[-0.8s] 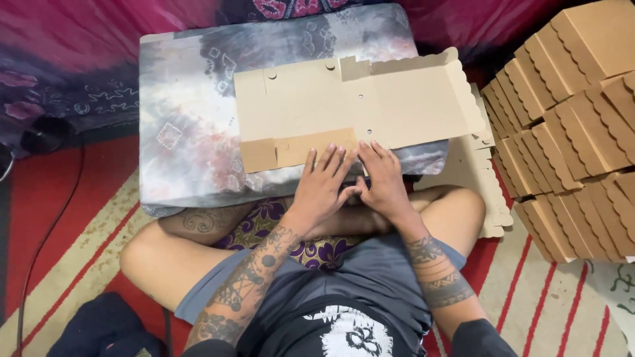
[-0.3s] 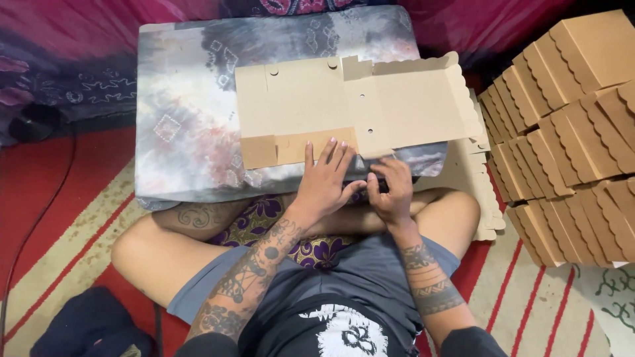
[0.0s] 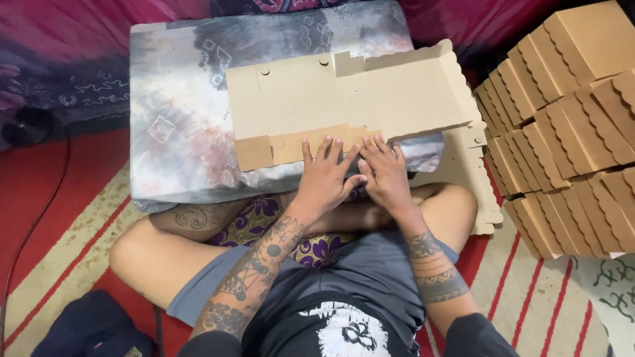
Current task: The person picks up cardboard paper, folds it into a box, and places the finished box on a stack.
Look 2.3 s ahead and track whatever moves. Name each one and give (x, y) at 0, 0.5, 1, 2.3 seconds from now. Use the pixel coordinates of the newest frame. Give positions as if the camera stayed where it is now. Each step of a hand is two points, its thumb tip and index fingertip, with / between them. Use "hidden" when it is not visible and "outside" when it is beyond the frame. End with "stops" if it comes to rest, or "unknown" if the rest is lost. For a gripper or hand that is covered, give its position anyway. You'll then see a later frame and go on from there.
left hand: (366, 180)/(357, 147) (365, 180)/(357, 149) (346, 188)/(328, 149) (307, 178)/(287, 157)
right hand: (361, 161)/(358, 146) (371, 178)/(374, 142) (363, 180)/(366, 145) (310, 185)/(317, 159)

